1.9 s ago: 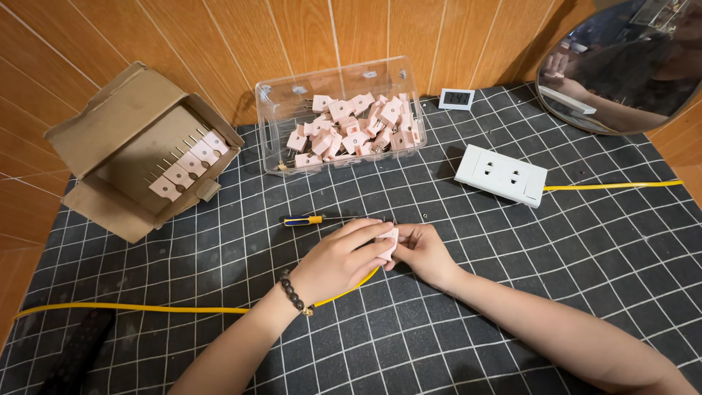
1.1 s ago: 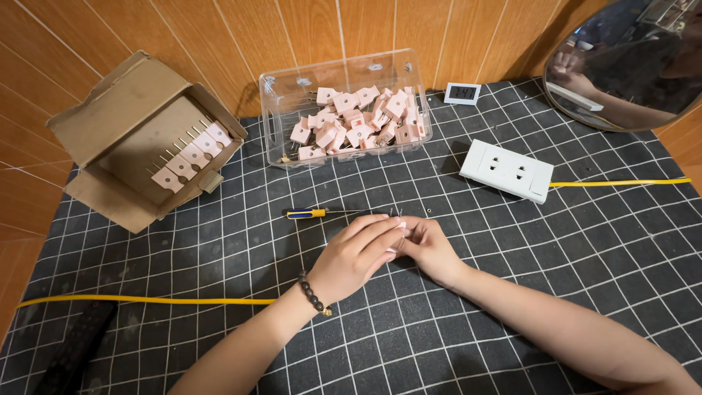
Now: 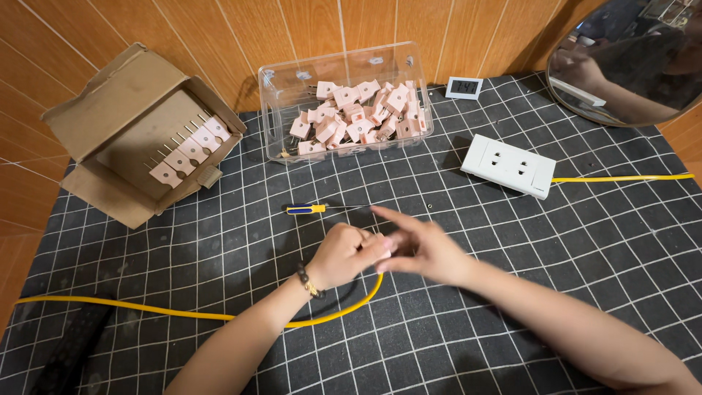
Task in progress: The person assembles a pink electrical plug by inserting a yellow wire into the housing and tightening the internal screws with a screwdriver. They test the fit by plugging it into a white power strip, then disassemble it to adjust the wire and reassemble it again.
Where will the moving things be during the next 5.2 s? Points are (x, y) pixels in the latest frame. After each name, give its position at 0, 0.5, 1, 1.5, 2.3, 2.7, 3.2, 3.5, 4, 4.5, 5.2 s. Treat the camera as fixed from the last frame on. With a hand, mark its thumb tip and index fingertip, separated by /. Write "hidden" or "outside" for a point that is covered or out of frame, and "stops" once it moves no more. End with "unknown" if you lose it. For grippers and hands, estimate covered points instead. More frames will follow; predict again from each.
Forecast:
pink electrical plug: (385, 249) (370, 242) (379, 262) (384, 270) (391, 262) (381, 367) (379, 368) (379, 364) (379, 339) (378, 309) (399, 214)
yellow cable: (203, 315) (202, 315) (204, 317) (205, 320) (209, 316) (196, 306) (199, 306) (198, 304) (200, 305) (204, 311) (210, 286)
left hand: (388, 241)/(371, 269) (370, 224)/(361, 252) (386, 241)/(365, 269) (393, 248)/(364, 278) (399, 250)/(383, 279) (400, 244)/(407, 219) (392, 238)/(397, 229) (379, 238)/(395, 224) (381, 234)/(383, 233) (381, 233)/(378, 228) (394, 222)/(394, 220)
right hand: (377, 273)/(370, 208) (434, 212)/(432, 206) (402, 240)/(400, 240) (383, 260)/(384, 268) (383, 275)/(394, 268) (389, 376)/(384, 358) (388, 375)/(384, 357) (388, 374)/(382, 354) (379, 356)/(380, 337) (376, 333)/(375, 311) (389, 228)/(392, 213)

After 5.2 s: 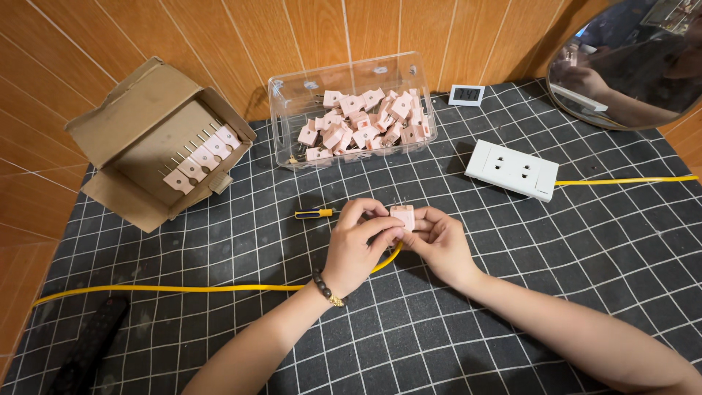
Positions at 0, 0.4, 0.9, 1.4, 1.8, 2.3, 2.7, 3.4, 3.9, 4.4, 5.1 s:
pink electrical plug: (403, 218) (400, 227) (422, 196) (428, 190) (426, 192) (424, 193) (423, 193) (419, 197) stops
yellow cable: (219, 289) (221, 286) (230, 282) (230, 274) (235, 272) (237, 270) (236, 270) stops
yellow and blue screwdriver: (321, 213) (321, 213) (325, 213) (347, 208) (363, 226) (367, 222) (368, 224) (378, 221) (386, 219) (382, 220) (378, 222)
left hand: (398, 226)/(398, 224) (396, 231)/(392, 195) (330, 219)/(336, 207) (356, 215)/(362, 193) (373, 230)/(372, 221) (378, 223)/(376, 218) (382, 224)/(377, 219) (384, 228)/(376, 216) (388, 230)/(395, 222) (382, 228)/(380, 211) (385, 229)/(375, 199)
right hand: (394, 232)/(396, 218) (394, 240)/(398, 224) (414, 204)/(416, 198) (422, 199)/(426, 195) (418, 202)/(423, 198) (415, 203)/(422, 200) (412, 203)/(420, 200) (410, 207)/(419, 204) stops

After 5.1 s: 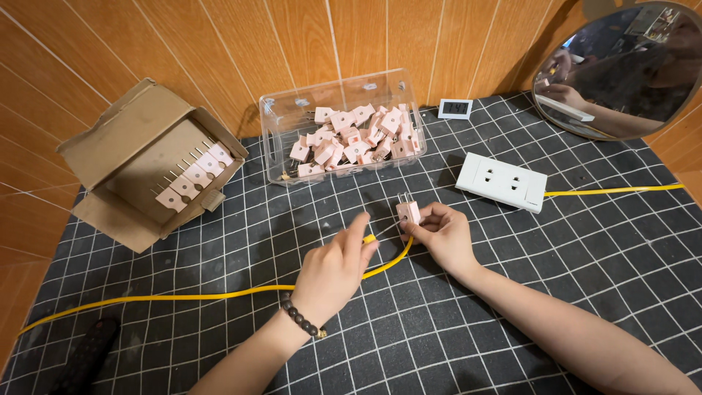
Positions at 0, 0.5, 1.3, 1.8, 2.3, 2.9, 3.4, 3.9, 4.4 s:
pink electrical plug: (408, 215) (407, 215) (424, 206) (428, 216) (417, 212) (409, 244) (422, 227) (392, 254) (387, 263)
yellow cable: (224, 295) (223, 296) (230, 299) (233, 289) (235, 305) (233, 313) (237, 324) (223, 344) (201, 320)
yellow and blue screwdriver: (369, 239) (373, 244) (374, 245) (358, 257) (359, 237) (337, 232) (321, 228) stops
white power strip: (501, 182) (501, 182) (501, 182) (501, 182) (501, 182) (501, 182) (501, 182) (501, 182) (488, 188)
left hand: (376, 245)/(366, 215) (379, 252)/(388, 243) (371, 256)/(376, 234) (369, 264)/(384, 246) (360, 246)/(373, 233) (335, 230)/(339, 216) (411, 299)/(417, 280) (394, 279)/(392, 264) (379, 277)/(378, 250)
right hand: (399, 224)/(408, 220) (397, 224)/(406, 220) (422, 218)/(428, 214) (430, 227)/(439, 221) (417, 229)/(424, 216) (406, 246)/(390, 236) (424, 225)/(407, 212) (409, 246)/(412, 212) (502, 223)/(501, 175)

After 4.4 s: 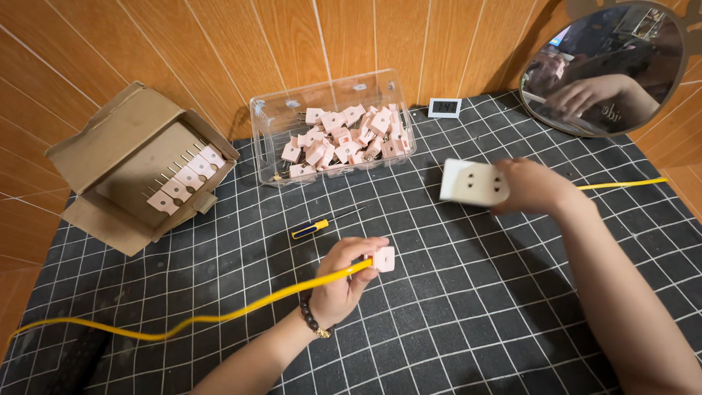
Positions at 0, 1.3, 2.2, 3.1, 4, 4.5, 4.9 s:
pink electrical plug: (383, 259) (365, 251) stops
yellow cable: (197, 319) (189, 303) stops
white power strip: (483, 183) (382, 251) stops
left hand: (375, 273)/(373, 246) (370, 280)/(367, 233) (371, 283)/(365, 233) (370, 281)/(360, 224) (370, 282)/(364, 235) (372, 285)/(356, 221) (371, 283)/(354, 220)
right hand: (496, 218)/(494, 170) (392, 278)/(386, 213) (397, 278)/(382, 229) (396, 278)/(383, 223) (398, 279)/(382, 230) (398, 279)/(385, 220) (398, 279)/(388, 215)

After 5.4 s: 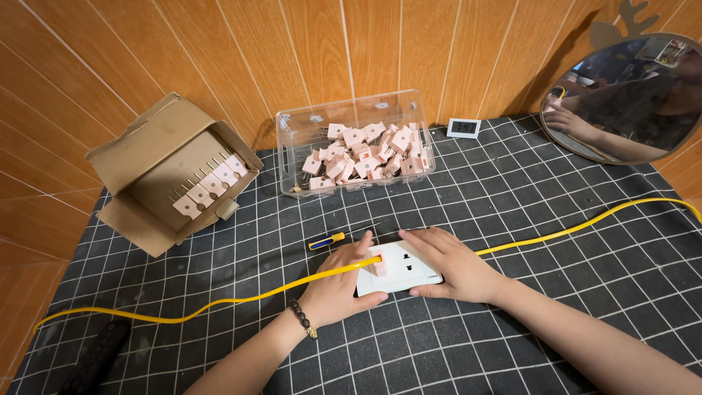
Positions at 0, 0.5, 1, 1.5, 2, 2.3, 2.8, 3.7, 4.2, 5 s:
pink electrical plug: (378, 266) (378, 266) (378, 266) (378, 266) (378, 266) (378, 266) (378, 266) (378, 266) (378, 266) (409, 255)
yellow cable: (207, 305) (207, 305) (207, 305) (207, 305) (207, 305) (207, 305) (207, 305) (207, 305) (207, 305) (230, 298)
left hand: (383, 299)/(370, 235) (383, 297)/(379, 250) (384, 296)/(379, 242) (384, 296)/(371, 236) (385, 296)/(377, 241) (385, 295)/(378, 241) (384, 296)/(374, 236) (384, 295)/(379, 242) (381, 286)/(373, 236) (414, 264)/(408, 249)

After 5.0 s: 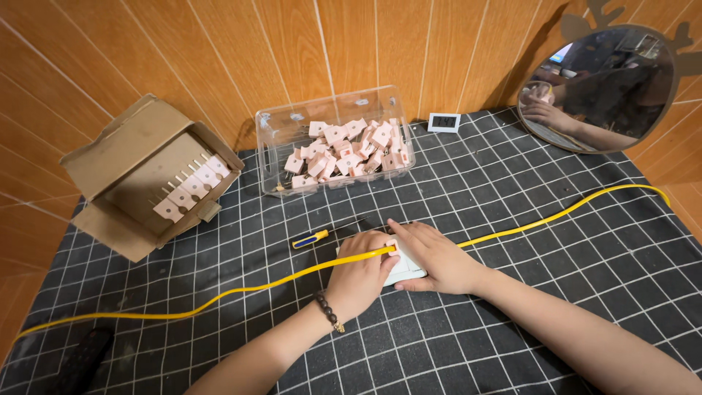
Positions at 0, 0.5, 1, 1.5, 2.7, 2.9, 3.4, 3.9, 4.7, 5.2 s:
left hand: (397, 258)/(391, 244) (365, 290)/(359, 244) (364, 289)/(358, 242) (364, 289)/(363, 248) (365, 289)/(363, 245) (364, 289)/(363, 247) (364, 289)/(362, 248) (365, 289)/(358, 240) (366, 290)/(353, 235) (365, 288)/(362, 244)
right hand: (395, 289)/(389, 224) (396, 289)/(389, 224) (395, 290)/(385, 230) (395, 290)/(382, 238) (396, 291)/(383, 233) (396, 290)/(383, 238) (395, 290)/(383, 238) (395, 290)/(383, 237) (396, 290)/(387, 227) (396, 290)/(385, 232)

